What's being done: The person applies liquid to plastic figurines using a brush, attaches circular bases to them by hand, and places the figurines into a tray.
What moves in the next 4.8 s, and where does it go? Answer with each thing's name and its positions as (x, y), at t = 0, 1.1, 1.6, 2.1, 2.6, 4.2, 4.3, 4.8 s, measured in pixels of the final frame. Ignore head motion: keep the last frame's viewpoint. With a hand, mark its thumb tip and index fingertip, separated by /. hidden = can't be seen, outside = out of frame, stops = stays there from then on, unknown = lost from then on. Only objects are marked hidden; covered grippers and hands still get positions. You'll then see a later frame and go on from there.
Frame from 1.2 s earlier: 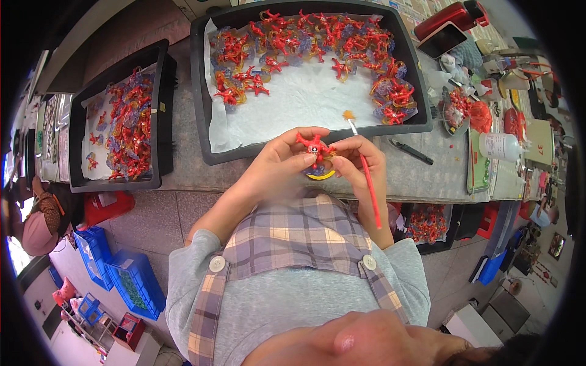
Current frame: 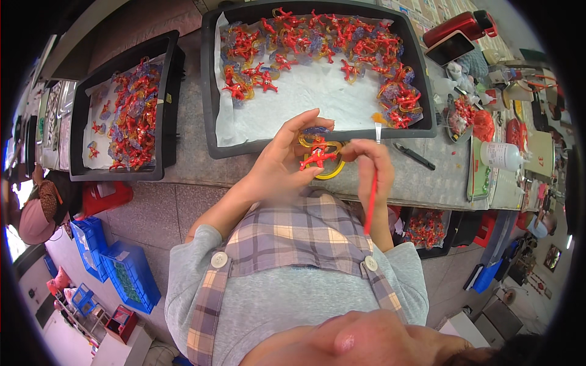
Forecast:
red-handled paintbrush: (374, 178) (360, 162) (301, 63) (368, 117) (349, 107) (353, 175) (374, 179) (390, 176)
red plastic figurine with translucent base: (317, 152) (314, 147) (234, 130) hidden hidden hidden hidden hidden
red plastic figurine with translucent base: hidden hidden hidden (333, 81) (343, 81) (317, 133) (312, 134) (309, 136)
left hand: (321, 172)/(317, 107) (314, 156)/(315, 115) (219, 103)/(234, 90) (296, 120)/(295, 89) (298, 120)/(303, 95) (320, 147)/(325, 112) (324, 156)/(318, 104) (327, 156)/(316, 113)
right hand: (348, 154)/(349, 145) (332, 143)/(341, 127) (304, 53)/(304, 50) (340, 100)/(343, 94) (346, 95)/(352, 91) (329, 150)/(335, 140) (343, 168)/(344, 141) (342, 140)/(345, 144)

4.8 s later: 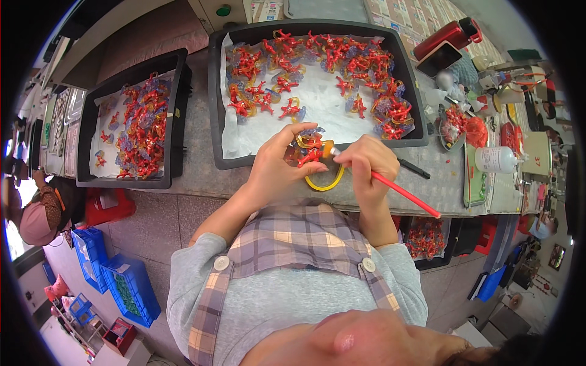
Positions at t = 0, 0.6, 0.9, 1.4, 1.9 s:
red-handled paintbrush: (383, 180) (362, 169) (360, 176) (401, 191) (372, 167)
red plastic figurine with translucent base: (309, 148) (316, 152) (311, 156) (127, 134) hidden
left hand: (325, 166)/(314, 127) (325, 168)/(315, 126) (325, 176)/(318, 137) (143, 123)/(121, 118) (114, 63)/(97, 38)
right hand: (338, 150)/(341, 154) (331, 147)/(330, 140) (328, 155)/(329, 147) (413, 167)/(412, 158) (400, 179)/(417, 172)

